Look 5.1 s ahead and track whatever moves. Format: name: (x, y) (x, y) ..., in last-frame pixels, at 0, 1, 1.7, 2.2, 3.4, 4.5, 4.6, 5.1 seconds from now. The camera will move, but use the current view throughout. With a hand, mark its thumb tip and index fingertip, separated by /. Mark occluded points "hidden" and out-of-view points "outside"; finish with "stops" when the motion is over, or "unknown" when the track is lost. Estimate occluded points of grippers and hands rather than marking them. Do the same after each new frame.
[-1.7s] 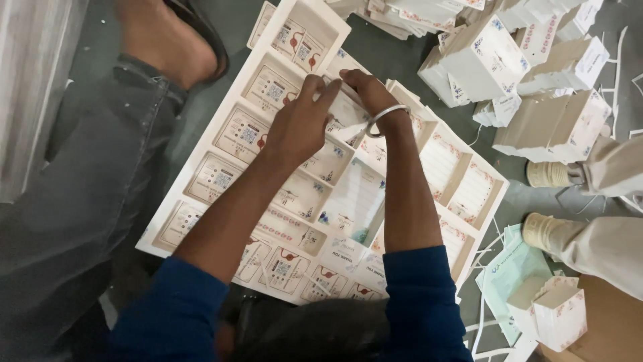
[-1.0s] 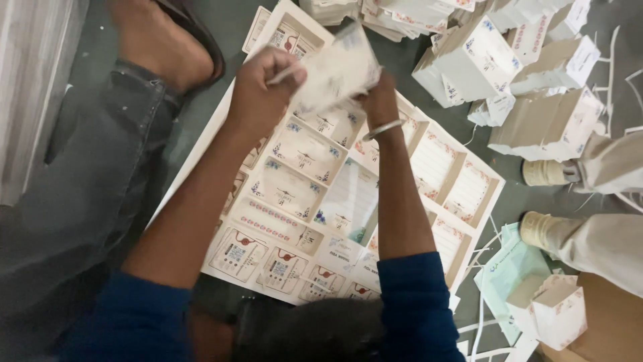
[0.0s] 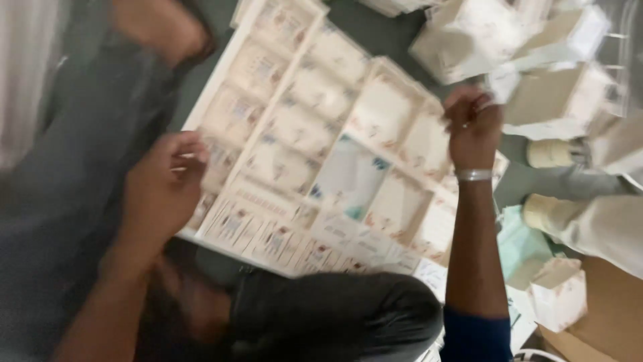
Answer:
stack of QR code cards: (233, 221) (233, 221) (233, 225) (235, 232) (376, 239) stops
left hand: (204, 155)/(196, 141) (222, 222)/(215, 195) (228, 198)/(223, 204) (228, 198)/(232, 207) (219, 214)/(216, 209) (275, 226)/(260, 215) (277, 228)/(261, 219) (274, 240)/(274, 230)
right hand: (458, 103)/(453, 102) (236, 230)/(237, 190) (235, 244)/(247, 194) (237, 245)/(237, 201) (369, 246)/(377, 232) (285, 232)/(292, 224) (289, 224)/(295, 224) (291, 221)/(293, 223)

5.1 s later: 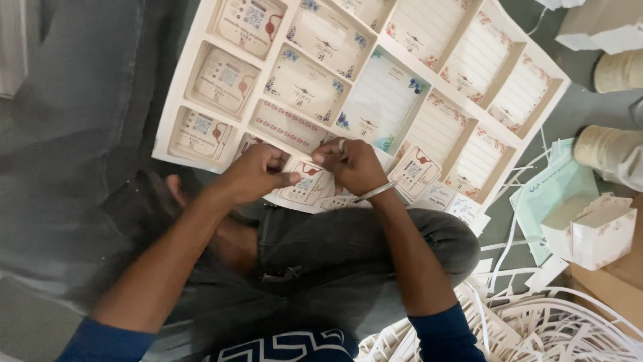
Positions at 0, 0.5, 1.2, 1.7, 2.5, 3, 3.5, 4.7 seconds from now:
stack of QR code cards: (413, 173) (413, 173) (413, 173) (413, 173) (413, 173) (413, 173) (413, 173) (366, 180)
stack of QR code cards: (306, 183) (298, 185) (300, 190) (305, 191) (311, 192) (286, 164) (426, 182) (369, 199)
left hand: (298, 178)/(297, 167) (297, 148)/(296, 162) (296, 150)/(294, 155) (300, 157)/(295, 150) (306, 194)/(291, 178) (273, 177)/(271, 159) (421, 178)/(407, 163) (357, 196)/(363, 153)
right hand: (317, 157)/(319, 160) (299, 196)/(313, 159) (306, 198)/(309, 172) (304, 192)/(306, 162) (305, 201)/(306, 170) (326, 209)/(324, 155) (452, 180)/(454, 168) (369, 205)/(421, 161)

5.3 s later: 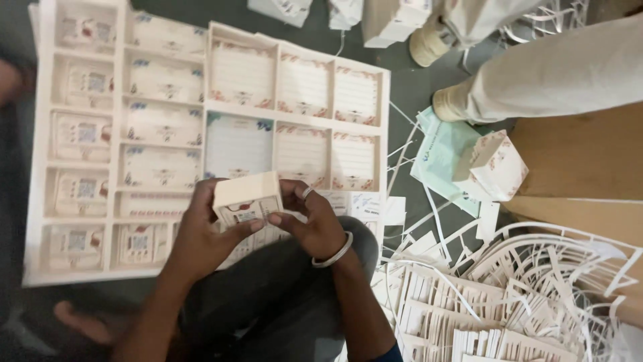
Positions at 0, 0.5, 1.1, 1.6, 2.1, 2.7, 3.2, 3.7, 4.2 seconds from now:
stack of QR code cards: (247, 191) (249, 121) (253, 80) outside hidden hidden hidden hidden hidden
stack of QR code cards: (248, 204) (250, 122) (253, 80) outside hidden hidden hidden hidden hidden
stack of small thank-you cards: (241, 204) (241, 204) (241, 204) (241, 204) (241, 204) (241, 204) (241, 204) (241, 219) (247, 223)
large stack of die-cut card sheets: (209, 141) (209, 141) (209, 141) (209, 141) (209, 141) (209, 141) (209, 141) (204, 156) (209, 161)
left hand: (258, 222)/(236, 188) (240, 140)/(236, 127) (236, 99)/(239, 92) outside unknown
right hand: (271, 216)/(271, 186) (270, 136)/(270, 117) (280, 112)/(296, 98) (258, 130)/(266, 115) (269, 132)/(275, 122) (244, 219)/(249, 196) (241, 215)/(248, 194) (234, 214)/(249, 199) (243, 205)/(246, 205)

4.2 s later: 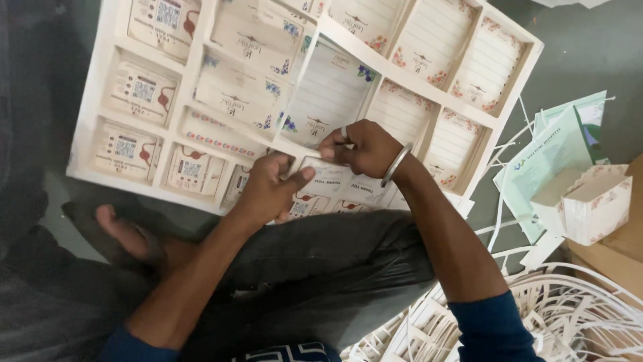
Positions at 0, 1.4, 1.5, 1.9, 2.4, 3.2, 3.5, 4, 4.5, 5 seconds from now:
stack of small thank-you cards: (323, 178) (325, 159) (408, 137) (408, 169) (360, 178) outside outside hidden hidden hidden
stack of small thank-you cards: (366, 189) (366, 189) (366, 189) (366, 189) (366, 189) (366, 189) (366, 189) (366, 189) (366, 189) (357, 174)
large stack of die-cut card sheets: (299, 85) (289, 82) (292, 83) (289, 71) stops
left hand: (309, 168)/(306, 174) (291, 140)/(300, 162) (289, 142)/(298, 160) (305, 174)/(292, 149) (343, 163)/(359, 140) (368, 135)/(369, 135) (328, 154)/(333, 157) (334, 172)/(335, 165) (342, 189)/(334, 152) (350, 175)/(331, 156)
right hand: (322, 154)/(322, 153) (328, 172)/(333, 149) (392, 151)/(395, 130) (400, 170)/(406, 151) (358, 174)/(361, 151) (551, 33)/(546, 26) outside (557, 2)/(546, 5) (360, 180)/(363, 151) (359, 182)/(368, 154)

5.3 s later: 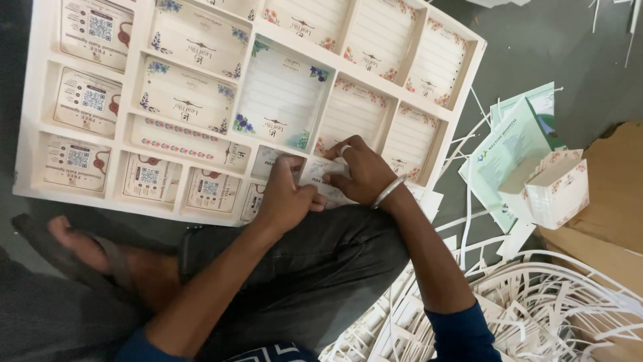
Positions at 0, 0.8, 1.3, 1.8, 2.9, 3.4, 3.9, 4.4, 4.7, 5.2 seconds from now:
stack of small thank-you cards: (320, 179) (328, 183) (333, 187) (317, 182) (410, 167) (296, 184) (454, 20) outside hidden hidden
large stack of die-cut card sheets: (249, 85) (247, 84) (251, 84) (248, 89) (245, 76) (245, 76) (245, 76) (245, 76) (245, 76) (263, 64)
left hand: (315, 183)/(302, 164) (319, 175)/(312, 165) (322, 173)/(319, 178) (312, 149)/(312, 174) (314, 170)/(312, 166) (301, 174)/(323, 155) (305, 148)/(319, 140) (282, 168)/(294, 166) (299, 182)/(307, 173) (309, 216)/(308, 182)
right hand: (326, 178)/(331, 156) (330, 162)/(333, 154) (332, 163)/(334, 165) (320, 197)/(331, 171) (403, 174)/(407, 174) (300, 194)/(300, 166) (453, 53)/(439, 62) outside (512, 46)/(490, 45) (403, 231)/(398, 231)

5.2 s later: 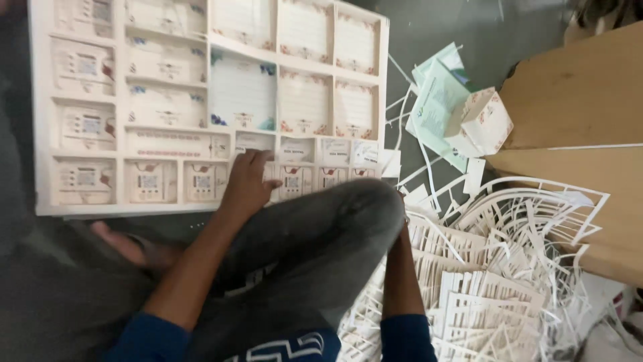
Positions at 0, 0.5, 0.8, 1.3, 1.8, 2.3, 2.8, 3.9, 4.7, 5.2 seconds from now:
stack of small thank-you cards: (335, 152) (335, 152) (335, 152) (335, 152) (335, 152) (319, 161) (320, 164) (322, 167) (314, 164) (309, 166)
large stack of die-cut card sheets: (213, 80) (214, 87) (215, 89) (211, 86) (211, 86) (211, 86) (200, 89) (209, 86) (204, 93) (199, 93)
left hand: (279, 185)/(270, 156) (272, 188)/(264, 159) (278, 181)/(270, 156) (306, 174)/(295, 155) (310, 172)/(298, 152) (312, 177)/(296, 153) (312, 172)/(291, 153) (319, 165)/(312, 161) (302, 141)/(309, 162) (303, 141)/(309, 164)
right hand: (373, 195)/(370, 198) (381, 198)/(383, 204) (401, 197)/(399, 199) (328, 164)/(339, 141) (323, 165)/(331, 139) (309, 168)/(327, 148) (314, 161)/(328, 149) (313, 134)/(329, 153) (318, 170)/(318, 150) (316, 171)/(310, 155)

